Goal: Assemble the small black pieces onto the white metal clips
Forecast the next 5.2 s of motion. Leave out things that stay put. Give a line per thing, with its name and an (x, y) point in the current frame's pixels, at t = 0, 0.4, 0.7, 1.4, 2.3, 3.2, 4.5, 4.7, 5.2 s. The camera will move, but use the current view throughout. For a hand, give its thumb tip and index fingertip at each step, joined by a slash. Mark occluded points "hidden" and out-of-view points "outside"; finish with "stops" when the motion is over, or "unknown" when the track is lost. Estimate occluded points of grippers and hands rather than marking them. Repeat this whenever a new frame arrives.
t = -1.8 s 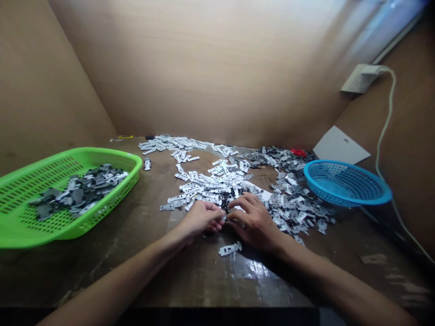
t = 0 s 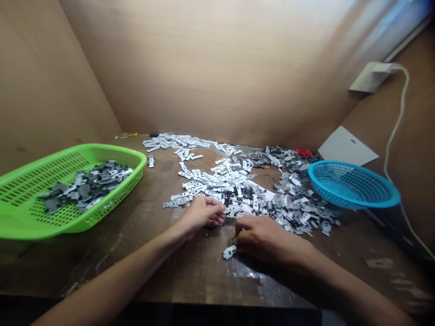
white metal clip base: (229, 212) (234, 213) (237, 213) (238, 215) (236, 214) (236, 215) (235, 210) (232, 210) (233, 214)
white slotted metal plate: (230, 251) (251, 186) (251, 195) (241, 206) (247, 200) (238, 212) (236, 208) (232, 209) (234, 213)
left hand: (228, 207)/(224, 212) (230, 209)/(225, 213) (233, 210)/(227, 215) (233, 210)/(228, 216) (231, 210)/(226, 215) (232, 210)/(227, 215) (232, 205)/(227, 206) (235, 209)/(232, 207) (240, 216)/(237, 216)
right hand: (241, 246)/(245, 250) (263, 197)/(253, 194) (261, 197)/(253, 200) (247, 208)/(248, 210) (256, 199)/(253, 195) (246, 206)/(247, 207) (245, 203)/(249, 210) (242, 206)/(242, 212) (241, 213)/(241, 217)

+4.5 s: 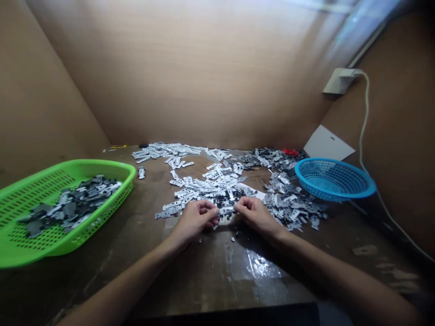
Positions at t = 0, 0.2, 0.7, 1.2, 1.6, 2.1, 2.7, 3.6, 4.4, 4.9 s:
white metal clip base: (226, 214) (223, 214) (224, 218) (111, 183) hidden hidden hidden hidden hidden hidden
white slotted metal plate: (226, 212) (223, 213) (225, 218) (111, 182) hidden hidden hidden hidden hidden hidden
white metal clip base: hidden hidden hidden hidden (216, 223) (220, 216) (226, 214) (225, 217) (229, 215) (223, 216)
left hand: (222, 210)/(218, 211) (225, 213)/(223, 211) (230, 220)/(228, 220) (132, 178)/(123, 166) (221, 207)/(222, 202) (221, 209)/(218, 207) (224, 217)/(221, 216) (224, 219)/(222, 218) (224, 216)/(221, 222) (218, 213)/(216, 219)
right hand: (235, 206)/(239, 213) (232, 209)/(233, 215) (232, 217)/(232, 221) (252, 193)/(250, 188) (249, 193)/(247, 190) (233, 212)/(230, 210) (239, 206)/(236, 205) (237, 216)/(233, 216) (237, 206)/(242, 215) (240, 238)/(239, 233)

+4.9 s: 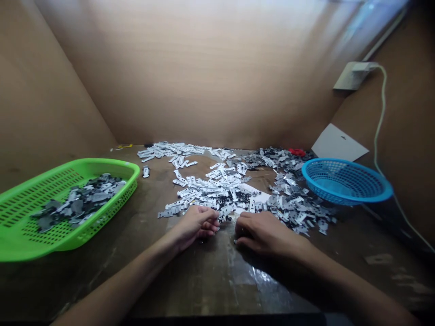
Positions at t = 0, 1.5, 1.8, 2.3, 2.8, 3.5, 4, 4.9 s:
white slotted metal plate: hidden hidden hidden hidden hidden (236, 191) (255, 187) (235, 215)
left hand: (220, 214)/(218, 220) (226, 223)/(225, 228) (226, 223)/(225, 228) (225, 220)/(223, 227) (223, 218)/(221, 224) (225, 220)/(222, 227) stops
right hand: (243, 241)/(241, 236) (235, 228)/(230, 224) (236, 225)/(231, 225) (242, 217)/(236, 214) (244, 215)/(239, 208) (242, 202)/(236, 194) (258, 186)/(254, 184) (243, 209)/(243, 210)

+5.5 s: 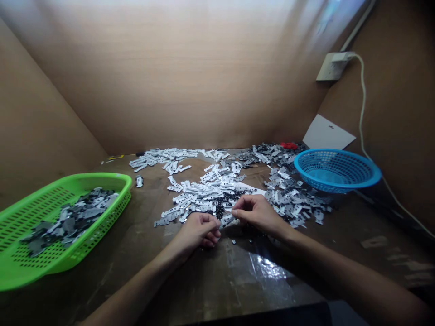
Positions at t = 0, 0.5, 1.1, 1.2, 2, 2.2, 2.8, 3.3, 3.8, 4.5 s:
white metal clip base: (226, 221) (226, 218) (226, 217) (226, 216) (160, 176) hidden hidden hidden hidden hidden
white slotted metal plate: (228, 217) (227, 215) (226, 215) (226, 215) (160, 175) hidden hidden hidden hidden hidden
white metal clip base: hidden hidden hidden hidden hidden hidden hidden (213, 215) (221, 211) (221, 213)
left hand: (222, 221)/(220, 230) (220, 220)/(218, 228) (222, 219)/(219, 226) (221, 219)/(219, 226) (159, 185)/(161, 189) unknown
right hand: (234, 213)/(235, 213) (235, 208)/(236, 209) (236, 208)/(238, 216) (236, 207)/(239, 215) (252, 190)/(246, 183) (256, 190)/(245, 183) (252, 188)/(245, 180) (237, 202)/(231, 190) (242, 203)/(238, 199) (240, 197)/(238, 197)

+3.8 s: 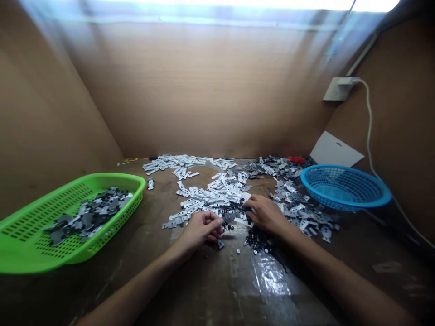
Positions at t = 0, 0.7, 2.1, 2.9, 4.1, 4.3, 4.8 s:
white metal clip base: (228, 218) (228, 221) (217, 217) (225, 222) (228, 227) (226, 229) (224, 232)
left hand: (224, 219)/(221, 226) (223, 221)/(220, 230) (214, 217)/(212, 222) (219, 221)/(216, 230) (226, 226)/(221, 235) stops
right hand: (248, 213)/(245, 208) (247, 206)/(245, 206) (247, 220)/(242, 210) (248, 206)/(246, 207) (238, 221)/(238, 221) (235, 227)/(233, 228) (231, 234)/(227, 233)

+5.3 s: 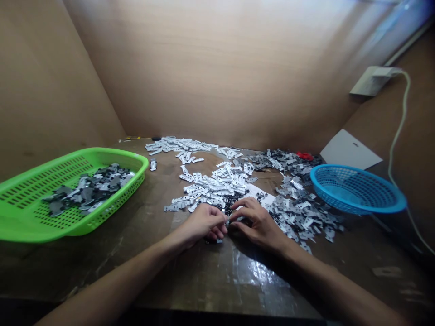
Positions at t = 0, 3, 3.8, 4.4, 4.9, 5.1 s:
white metal clip base: (228, 221) (245, 225) (235, 220) (236, 216) (238, 214) (240, 214)
white slotted metal plate: hidden (273, 187) (238, 217) (238, 214) stops
left hand: (231, 218)/(228, 225) (241, 222)/(232, 231) (232, 219)/(228, 227) (232, 214)/(226, 225) stops
right hand: (237, 224)/(232, 221) (277, 191)/(273, 187) (247, 213)/(247, 213) (250, 209)/(246, 208) (250, 207)/(251, 216) (250, 208)/(253, 216)

